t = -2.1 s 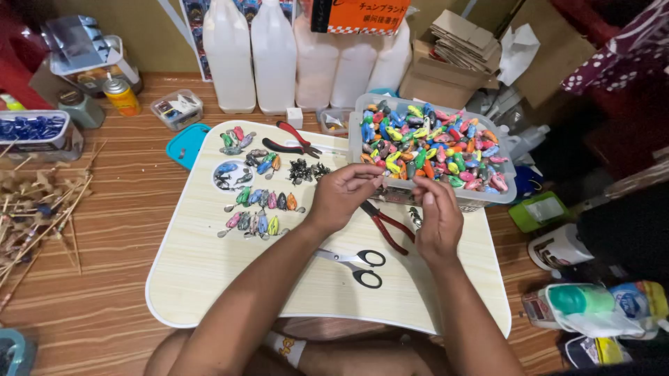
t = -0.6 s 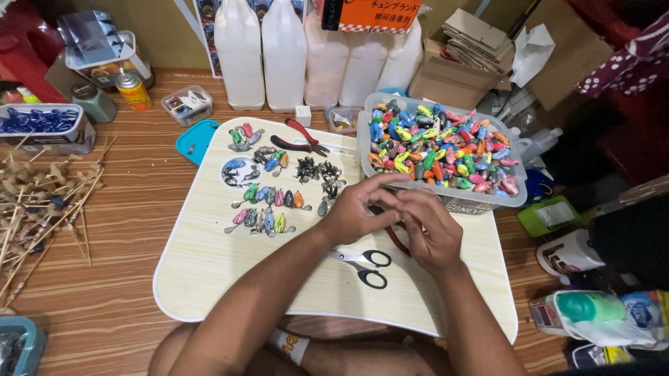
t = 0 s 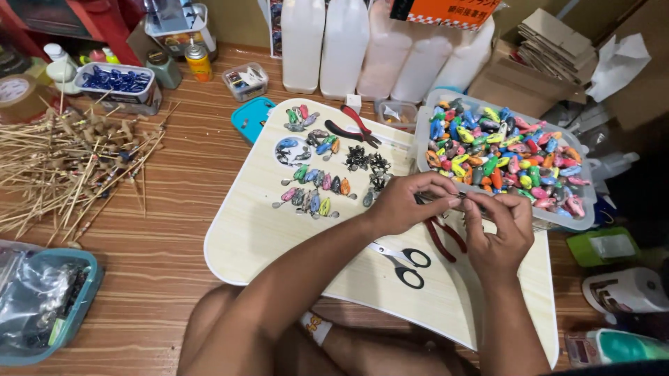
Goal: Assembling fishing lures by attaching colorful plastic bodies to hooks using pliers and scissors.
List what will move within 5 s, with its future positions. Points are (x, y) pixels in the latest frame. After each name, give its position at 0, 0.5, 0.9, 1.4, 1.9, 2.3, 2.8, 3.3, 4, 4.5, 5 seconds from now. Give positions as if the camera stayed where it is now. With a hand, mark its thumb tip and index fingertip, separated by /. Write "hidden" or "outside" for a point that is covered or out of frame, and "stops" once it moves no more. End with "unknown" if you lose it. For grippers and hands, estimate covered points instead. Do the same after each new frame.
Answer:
small metal hook: (462, 196) (459, 202) (458, 202) (459, 201) (411, 220) stops
left hand: (452, 204)/(455, 192) (450, 197)/(456, 199) (453, 199)/(460, 201) (449, 204)/(451, 188) (423, 160)/(435, 140) (430, 172)/(440, 157) (429, 166)/(435, 151) (433, 174)/(439, 164) (437, 183)/(451, 164) (439, 191)/(454, 166) (437, 200)/(455, 174)
right hand: (467, 200)/(469, 194) (466, 204)/(468, 199) (460, 206)/(465, 198) (468, 203)/(473, 197) (444, 224)/(439, 217) (464, 209)/(465, 206) (479, 196)/(482, 190) (477, 195)/(479, 191) (574, 196)/(579, 192) (568, 199)/(576, 192) (531, 187)/(540, 177)

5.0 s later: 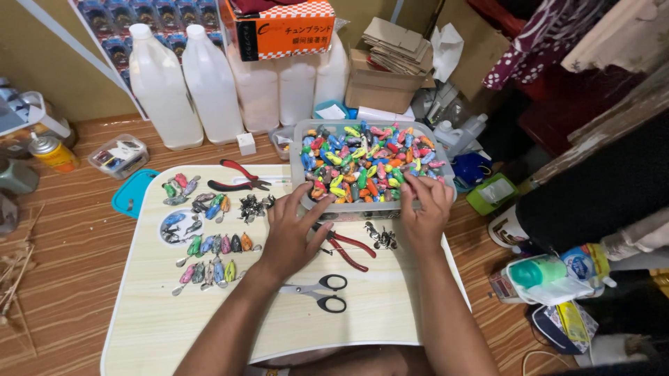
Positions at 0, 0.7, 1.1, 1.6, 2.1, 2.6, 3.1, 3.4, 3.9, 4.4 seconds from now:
green lure body: hidden hidden (412, 174) (421, 176) (326, 216) (299, 224) (299, 225) (295, 228) (296, 229) (298, 224)
left hand: (331, 224)/(336, 196) (338, 228)/(340, 202) (346, 228)/(346, 201) (349, 226)/(342, 194) (310, 222)/(317, 203) (285, 228)/(294, 209) (297, 235)/(294, 212) (300, 235)/(300, 220) (296, 233)/(299, 220) (290, 230)/(296, 205)
right hand: (403, 184)/(404, 174) (419, 181)/(420, 178) (417, 180)/(418, 170) (417, 180)/(426, 170) (327, 224)/(346, 208) (295, 237)/(309, 216) (301, 236)/(305, 223) (305, 234)/(302, 227) (308, 235)/(305, 229) (303, 236)/(308, 225)

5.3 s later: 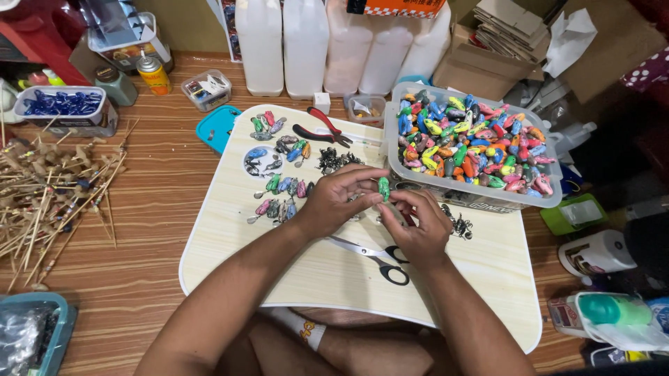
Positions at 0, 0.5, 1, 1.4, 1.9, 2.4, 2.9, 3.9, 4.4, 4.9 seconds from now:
green lure body: (384, 188) (385, 186) (380, 192) (382, 190) (386, 189) (385, 186) (387, 193) (379, 178) (346, 147) (308, 201)
left hand: (378, 199)/(384, 172) (379, 194)/(385, 174) (370, 194)/(386, 180) (371, 193)/(384, 177) (372, 187)/(384, 175) (375, 196)/(386, 173) (381, 206)/(389, 181) (375, 193)/(381, 164) (349, 158)/(345, 137) (308, 206)/(317, 189)
right hand: (383, 201)/(394, 194) (387, 199)/(390, 185) (378, 205)/(382, 198) (381, 206)/(386, 187) (381, 202)/(391, 184) (390, 196)/(389, 186) (391, 201)/(391, 199) (392, 202)/(393, 189) (389, 206)/(386, 196) (400, 230)/(397, 220)

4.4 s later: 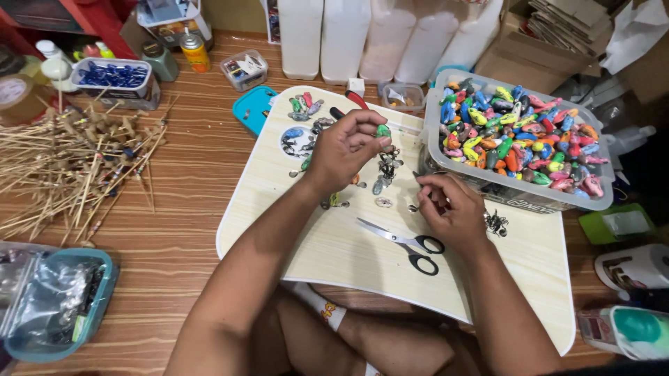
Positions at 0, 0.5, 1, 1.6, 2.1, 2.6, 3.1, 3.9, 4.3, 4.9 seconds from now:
black-handled scissors: (411, 245) (411, 245) (411, 245) (411, 245) (410, 247) (427, 242) (446, 231) stops
green lure body: (383, 131) (338, 184) (335, 188) hidden hidden hidden hidden hidden hidden hidden
left hand: (385, 142)/(383, 120) (338, 189)/(348, 173) (335, 193)/(343, 176) (312, 175)/(313, 156) (308, 175)/(310, 156) (301, 171)/(303, 153) (299, 170)/(299, 155) (320, 185)/(326, 167) stops
right hand: (421, 194)/(418, 184) (430, 220)/(428, 209) (432, 241)/(433, 233) (432, 243)/(434, 244) (425, 249)/(428, 238) (435, 247)/(443, 235) (442, 237)/(454, 229) stops

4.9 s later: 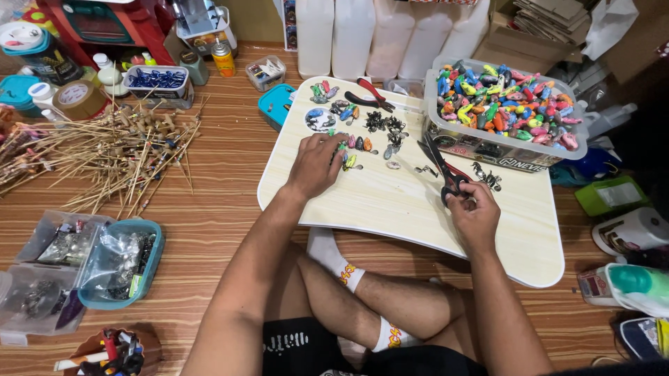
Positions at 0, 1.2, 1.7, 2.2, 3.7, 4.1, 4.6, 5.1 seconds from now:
black-handled scissors: (446, 180) (447, 182) (422, 193) (419, 192) (432, 195) (454, 178) (431, 194) (426, 198)
green lure body: hidden hidden (346, 141) (406, 125) hidden hidden hidden hidden
yellow lure body: hidden hidden hidden hidden (457, 90) (419, 152) (416, 125) (452, 98)
left hand: (342, 152)/(347, 137) (348, 156)/(354, 141) (352, 151)/(351, 133) (411, 134)/(408, 115) (459, 96)/(460, 85) (422, 158)/(417, 138) (420, 135)/(414, 114) (452, 105)/(454, 89)
right hand: (446, 197)/(456, 189) (444, 197)/(455, 189) (433, 210)/(437, 198) (432, 209)/(435, 194) (445, 209)/(449, 196) (455, 202)/(467, 194) (442, 211)/(449, 197) (442, 212)/(440, 199)

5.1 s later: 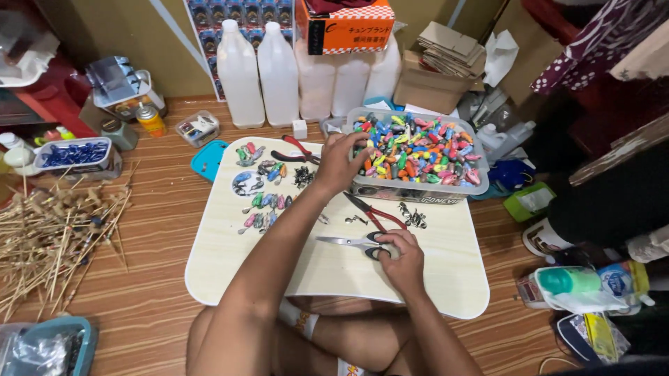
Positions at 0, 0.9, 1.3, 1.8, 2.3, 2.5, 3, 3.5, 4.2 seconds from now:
green lure body: hidden (367, 143) (371, 145) (346, 180) (333, 214) (332, 224) (332, 223) (331, 221) (357, 187)
left hand: (371, 151)/(370, 137) (368, 154)/(360, 145) (375, 157)/(375, 138) (350, 191)/(343, 173) (334, 224)/(330, 209) (335, 232)/(331, 217) (337, 231)/(331, 217) (337, 231)/(328, 213) (360, 196)/(356, 178)

